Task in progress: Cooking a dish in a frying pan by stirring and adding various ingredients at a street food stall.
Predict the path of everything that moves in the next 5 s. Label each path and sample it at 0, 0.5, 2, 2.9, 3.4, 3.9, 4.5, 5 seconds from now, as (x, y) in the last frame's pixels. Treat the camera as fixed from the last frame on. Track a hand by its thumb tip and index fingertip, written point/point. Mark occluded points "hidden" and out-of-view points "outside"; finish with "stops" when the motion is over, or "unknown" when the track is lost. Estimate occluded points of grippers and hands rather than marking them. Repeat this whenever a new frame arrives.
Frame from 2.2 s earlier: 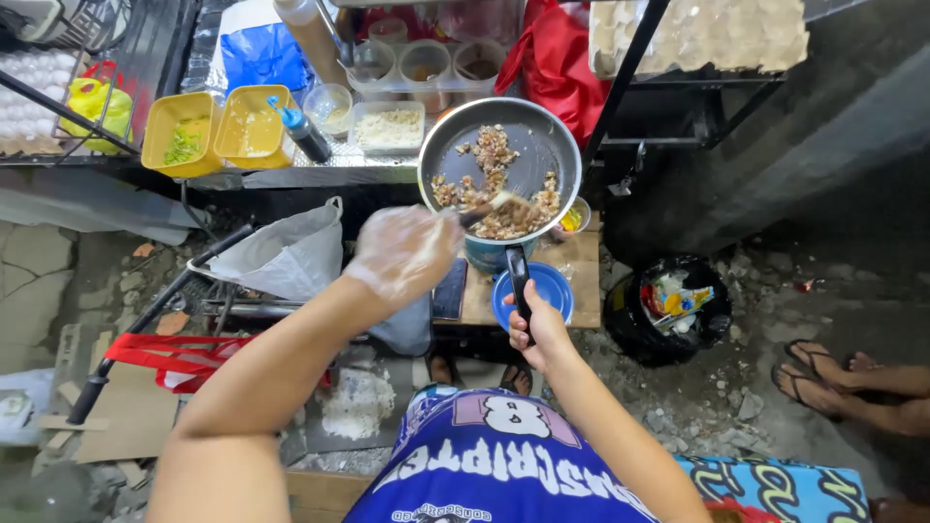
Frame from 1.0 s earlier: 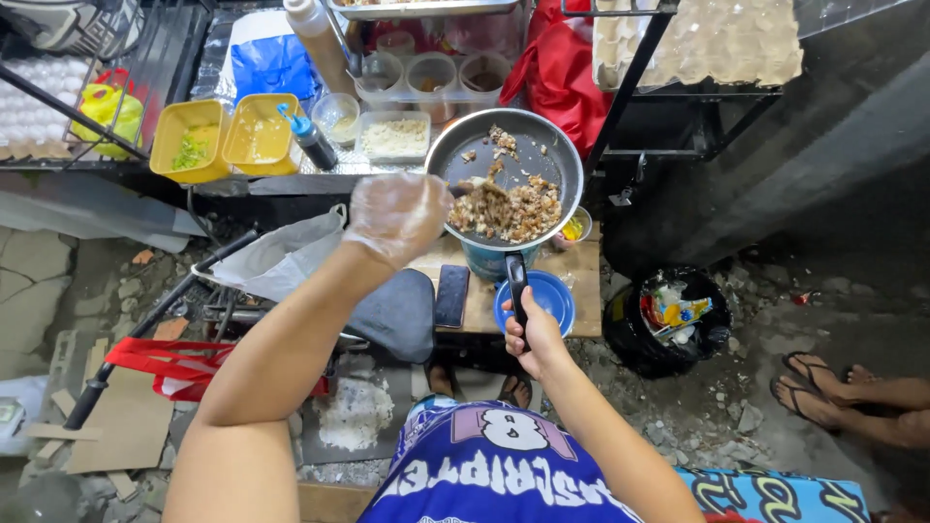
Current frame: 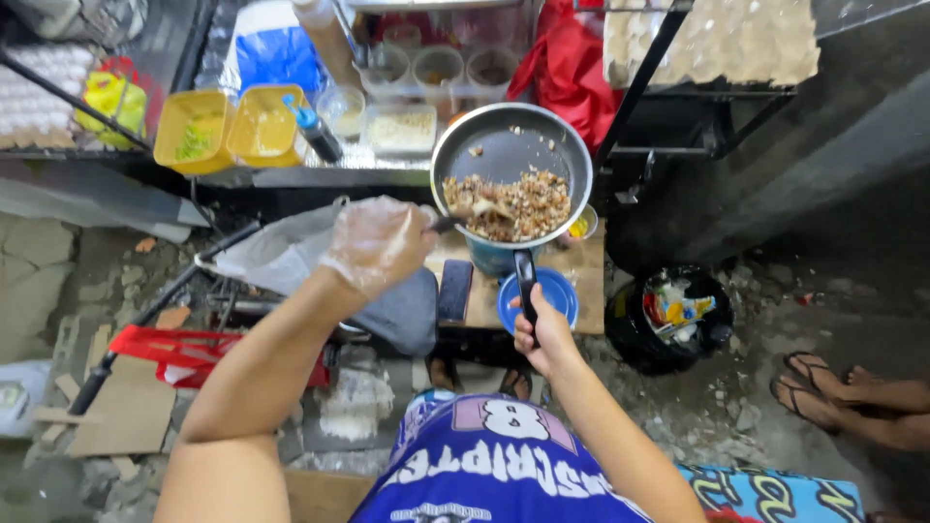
slotted spatula with dark handle: (459, 218) (437, 198) (497, 138) (459, 243) (458, 172) (475, 168) (461, 237) (493, 168)
left hand: (429, 235)/(417, 238) (412, 213)/(409, 214) (505, 132)/(495, 145) (468, 242)/(459, 248) (451, 164)/(443, 181) (469, 172)/(461, 185) (453, 240)/(436, 265) (483, 174)/(479, 191)

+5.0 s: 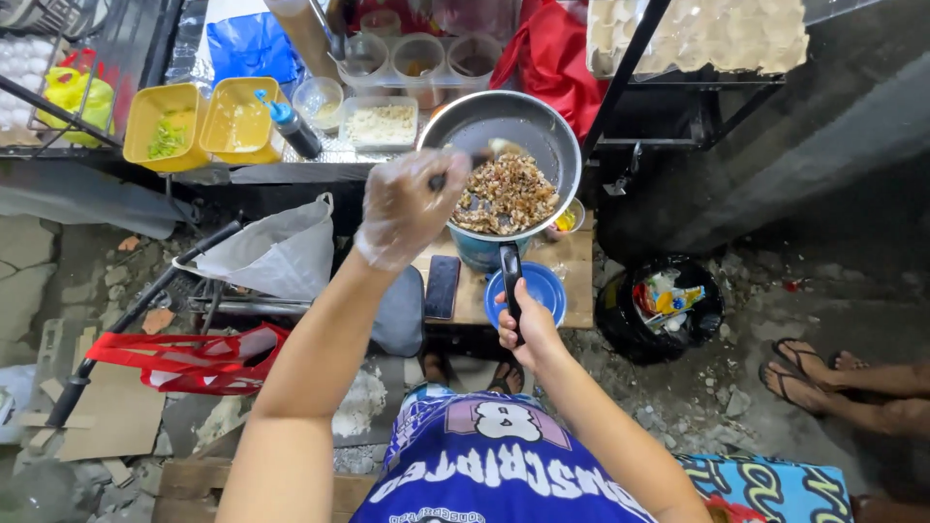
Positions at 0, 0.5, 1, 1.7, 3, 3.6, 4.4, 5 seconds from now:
slotted spatula with dark handle: (474, 160) (473, 221) (433, 226) (425, 173) (429, 119) (409, 199) (393, 183) (423, 156)
left hand: (463, 167)/(460, 184) (466, 239)/(454, 250) (411, 230)/(398, 264) (421, 166)/(415, 180) (415, 118)/(409, 134) (387, 216)/(373, 222) (373, 168)/(365, 188) (387, 129)/(376, 153)

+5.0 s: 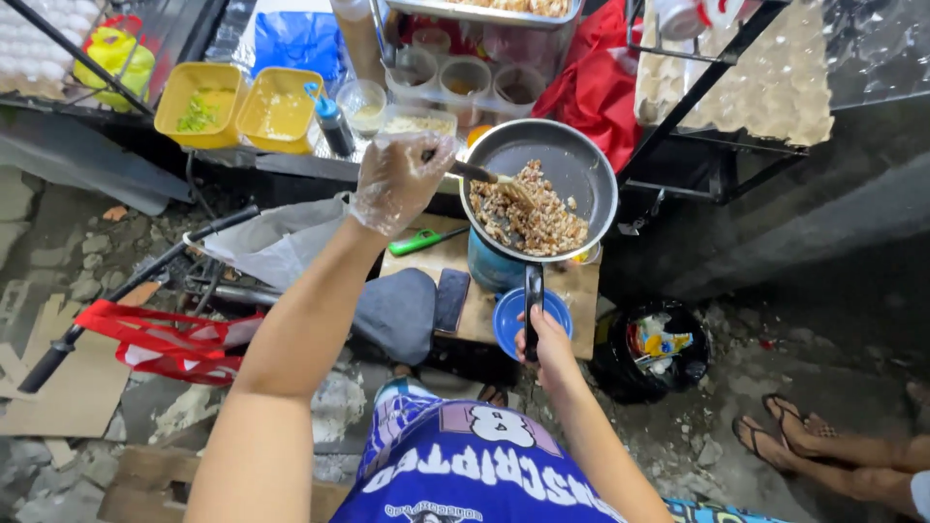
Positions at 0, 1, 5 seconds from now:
left hand: (453, 144)/(435, 164) (415, 117)/(408, 133) (266, 20)/outside
right hand: (536, 306)/(521, 319) (595, 353)/(565, 360) unknown

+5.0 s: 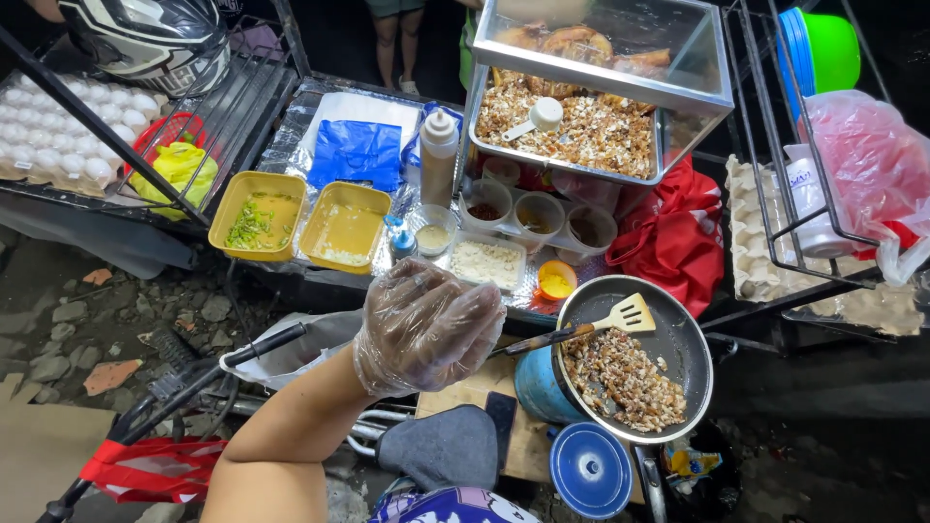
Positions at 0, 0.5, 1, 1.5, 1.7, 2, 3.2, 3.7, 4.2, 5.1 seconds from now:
slotted spatula with dark handle: (573, 331) (573, 331) (573, 331) (573, 331) (583, 331) (580, 324) (605, 128) (595, 105) (605, 118) (629, 123)
white measuring scoop: (539, 116) (539, 116) (539, 116) (539, 116) (542, 116) (547, 104) (562, 133) (565, 144) (562, 146) (556, 150)
left hand: (489, 305)/(514, 294) (472, 224)/(495, 192) (506, 120)/(486, 83) (529, 133)/(519, 132) (522, 134)/(523, 135) (526, 131)/(516, 135) (550, 123)/(540, 111) (548, 151)/(545, 160) (552, 148)/(549, 156) (551, 135)/(550, 143)

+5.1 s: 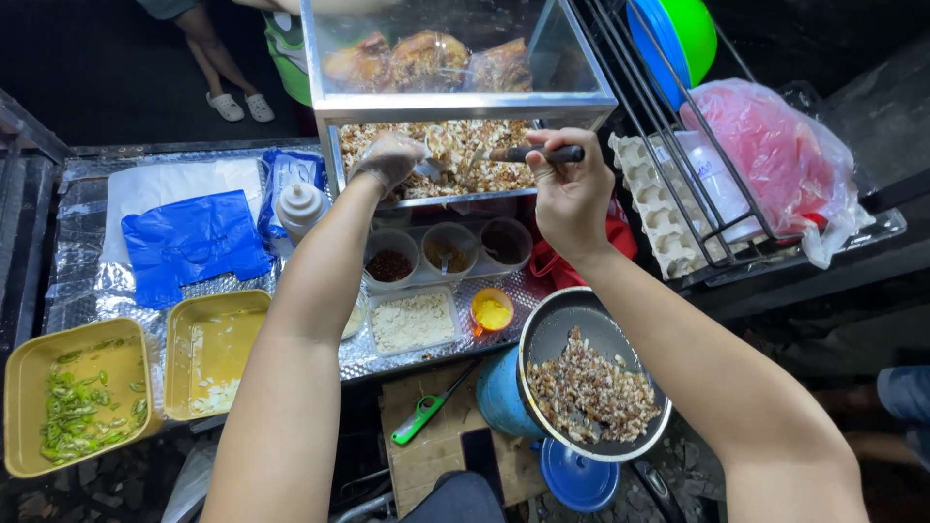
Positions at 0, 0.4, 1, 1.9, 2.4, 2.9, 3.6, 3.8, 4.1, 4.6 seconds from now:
slotted spatula with dark handle: (514, 154) (615, 203) (824, 493) (792, 521) (795, 522) outside (771, 519) (732, 513) (637, 495) (582, 392)
white measuring scoop: (429, 169) (467, 155) (592, 326) (471, 202) (436, 141) (477, 157) (414, 150) (426, 164) (426, 164) hidden
left hand: (416, 151)/(417, 157) (452, 166)/(441, 170) (557, 353)/(572, 343) (444, 222)/(453, 222) (417, 144)/(401, 145) (455, 162)/(453, 167) (404, 172)/(394, 139) (529, 322)/(548, 310) outside (577, 437)/(556, 420)
right hand: (530, 147)/(549, 153) (673, 214)/(701, 222) outside outside unknown

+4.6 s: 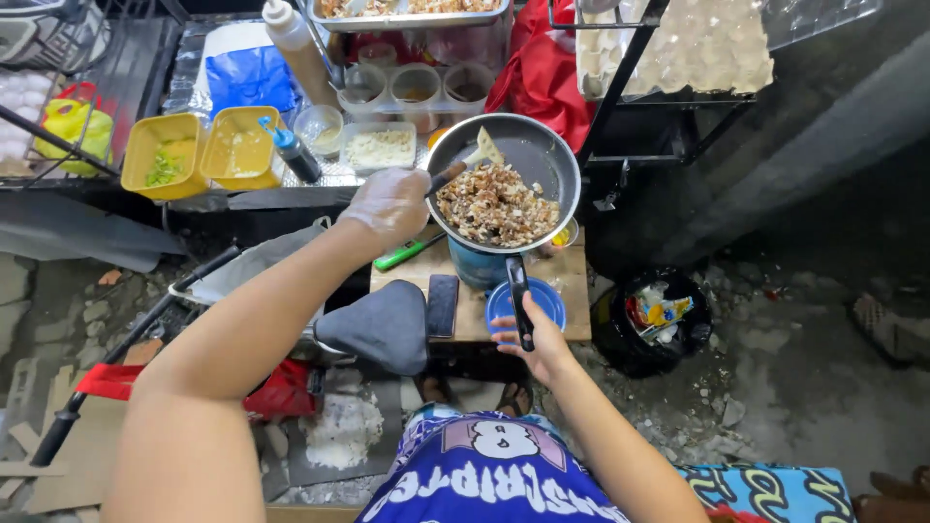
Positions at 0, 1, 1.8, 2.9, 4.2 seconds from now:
frying pan with black handle: (503, 185) (502, 188) (503, 185) (502, 187) (475, 165)
slotted spatula with dark handle: (449, 173) (440, 242) (468, 221) (447, 237) (443, 183)
left hand: (424, 199)/(423, 194) (415, 272)/(410, 277) (438, 255)/(434, 255) (421, 271)/(417, 274) (401, 239)/(408, 203)
right hand: (527, 293)/(510, 302) (521, 287)/(505, 310) (520, 288)/(503, 312) (519, 290)/(503, 314) (457, 316)/(462, 320)

